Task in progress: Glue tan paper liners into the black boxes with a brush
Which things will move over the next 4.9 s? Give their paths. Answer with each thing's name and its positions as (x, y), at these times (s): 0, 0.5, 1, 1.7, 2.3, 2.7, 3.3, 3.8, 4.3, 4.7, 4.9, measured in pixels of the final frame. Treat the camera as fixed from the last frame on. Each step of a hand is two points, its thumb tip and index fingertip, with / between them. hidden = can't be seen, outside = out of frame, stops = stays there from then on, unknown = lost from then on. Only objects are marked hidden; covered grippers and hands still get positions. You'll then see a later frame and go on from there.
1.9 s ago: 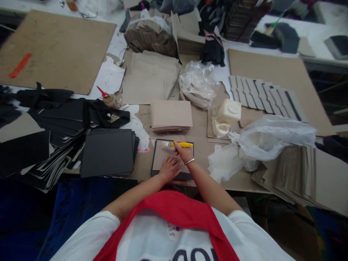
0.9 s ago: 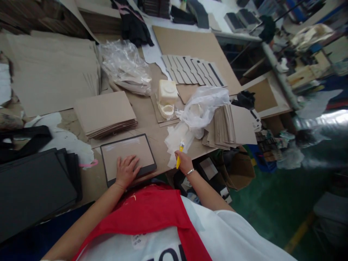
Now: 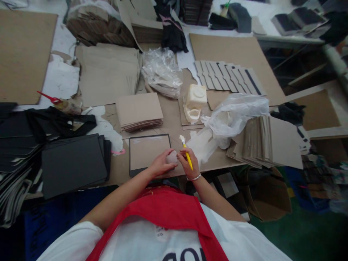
yellow-handled glue brush: (186, 152) (176, 137) (171, 133) (171, 133) (176, 142) (135, 153) (113, 154) (174, 152) (182, 136) (133, 104) (131, 104)
white paper strip: (172, 157) (154, 146) (147, 139) (148, 138) (148, 139) (148, 139) (148, 139) hidden hidden hidden hidden
black rectangular panel: (74, 165) (74, 165) (74, 165) (74, 165) (74, 165) (81, 161) (79, 164) (147, 155) (151, 156) stops
left hand: (175, 164)/(173, 154) (150, 153)/(147, 154) (134, 142)/(132, 146) (137, 143)/(133, 137) (110, 157)/(106, 150) (61, 167)/(38, 167) (44, 172)/(38, 173) (123, 155)/(125, 155) (135, 150)/(133, 143) (152, 130)/(148, 118) (153, 131)/(148, 118)
right hand: (179, 155)/(181, 152) (168, 139)/(171, 137) (164, 136)/(166, 134) (163, 138)/(162, 135) (171, 147)/(167, 142) (131, 162)/(126, 157) (105, 163)/(105, 159) (167, 156)/(168, 154) (177, 136)/(179, 131) (129, 104)/(128, 107) (128, 102)/(127, 105)

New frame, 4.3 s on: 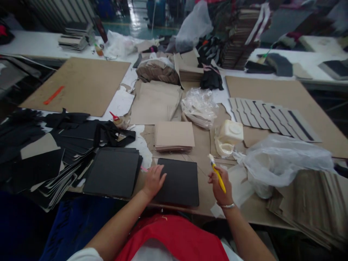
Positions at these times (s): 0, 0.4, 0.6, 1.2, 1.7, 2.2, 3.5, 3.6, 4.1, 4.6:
yellow-handled glue brush: (217, 173) (174, 132) (170, 131) (201, 127) (215, 142) (207, 152) (203, 176) (202, 176) (203, 175) (200, 173)
tan paper liner: (175, 134) (175, 134) (175, 134) (175, 134) (175, 135) (178, 137) (175, 176) stops
left hand: (164, 173)/(163, 165) (183, 157)/(180, 144) (183, 157)/(180, 143) (183, 154)/(182, 144) (181, 148)/(180, 143) (175, 151)/(171, 148) (156, 181)/(153, 188) stops
right hand: (212, 172)/(212, 166) (171, 131)/(168, 133) (168, 129)/(167, 130) (199, 127)/(197, 127) (214, 140)/(211, 139) (198, 152)/(201, 150) (195, 177)/(196, 175) stops

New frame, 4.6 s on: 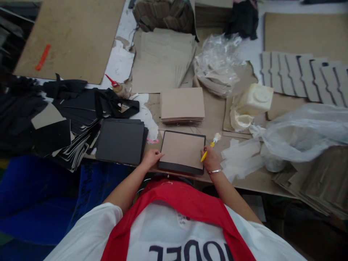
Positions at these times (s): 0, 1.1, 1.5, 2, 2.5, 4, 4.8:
yellow-handled glue brush: (210, 147) (199, 140) (225, 154) (234, 158) (234, 159) (212, 138) (215, 140)
left hand: (164, 153)/(160, 157) (170, 158)/(176, 154) (171, 159)/(176, 155) (175, 159)/(177, 156) (174, 160)/(176, 156) (168, 135)/(167, 139) (178, 143)/(178, 135)
right hand: (203, 151)/(204, 148) (197, 138)/(196, 139) (222, 154)/(219, 148) (228, 159)/(228, 156) (229, 158)/(228, 155) (202, 140)/(205, 139) (203, 143)/(205, 139)

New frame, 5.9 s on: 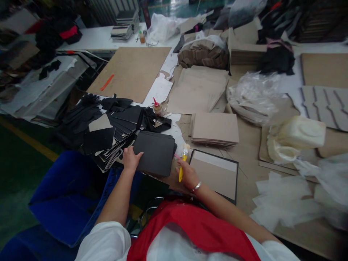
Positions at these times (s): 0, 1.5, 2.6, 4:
yellow-handled glue brush: (183, 162) (213, 177) (254, 198) (250, 117)
black rectangular panel: (153, 153) (213, 178) stops
left hand: (141, 151)/(133, 147) (213, 208)/(217, 192) (215, 204)/(219, 194) (223, 145)/(223, 138)
right hand: (177, 168)/(176, 162) (211, 174)/(208, 176) (252, 194)/(247, 195) (246, 118)/(243, 118)

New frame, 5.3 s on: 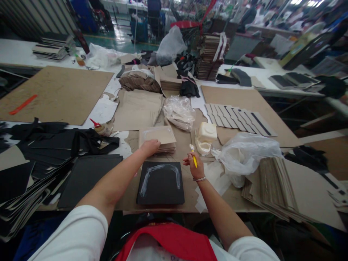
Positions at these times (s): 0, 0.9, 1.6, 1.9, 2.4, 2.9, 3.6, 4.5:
yellow-handled glue brush: (194, 156) (194, 171) (186, 171) (187, 171) (187, 171) (185, 172) (186, 169) (178, 166)
tan paper liner: (158, 136) (163, 176) (160, 179) stops
left hand: (157, 146)/(157, 146) (139, 169)/(143, 171) (142, 175)/(141, 180) (142, 176)/(140, 181) (143, 176)/(141, 181) (143, 176)/(140, 181) (143, 176)/(139, 180) (158, 185)/(160, 177)
right hand: (189, 155)/(188, 156) (186, 176)/(189, 174) (179, 174)/(182, 173) (179, 174)/(181, 172) (180, 175)/(181, 172) (179, 175)/(181, 172) (178, 175)/(180, 171) (176, 165)/(174, 163)

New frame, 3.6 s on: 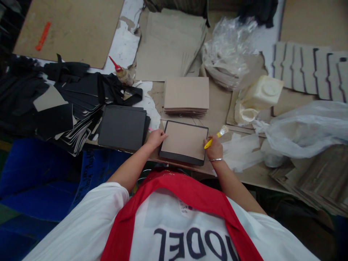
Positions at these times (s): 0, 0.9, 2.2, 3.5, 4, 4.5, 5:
yellow-handled glue brush: (216, 137) (211, 132) (202, 131) (228, 146) (234, 148) (232, 147) (228, 148)
left hand: (167, 135)/(163, 138) (182, 147)/(184, 140) (182, 146)/(184, 140) (193, 150)/(195, 134) (185, 149)/(187, 147) (190, 149)/(192, 146) (198, 149)/(200, 147)
right hand: (205, 141)/(208, 138) (209, 130)/(206, 127) (200, 129)/(198, 130) (218, 146)/(219, 144) (223, 149)/(226, 144) (227, 148)/(227, 143) (224, 149)/(222, 145)

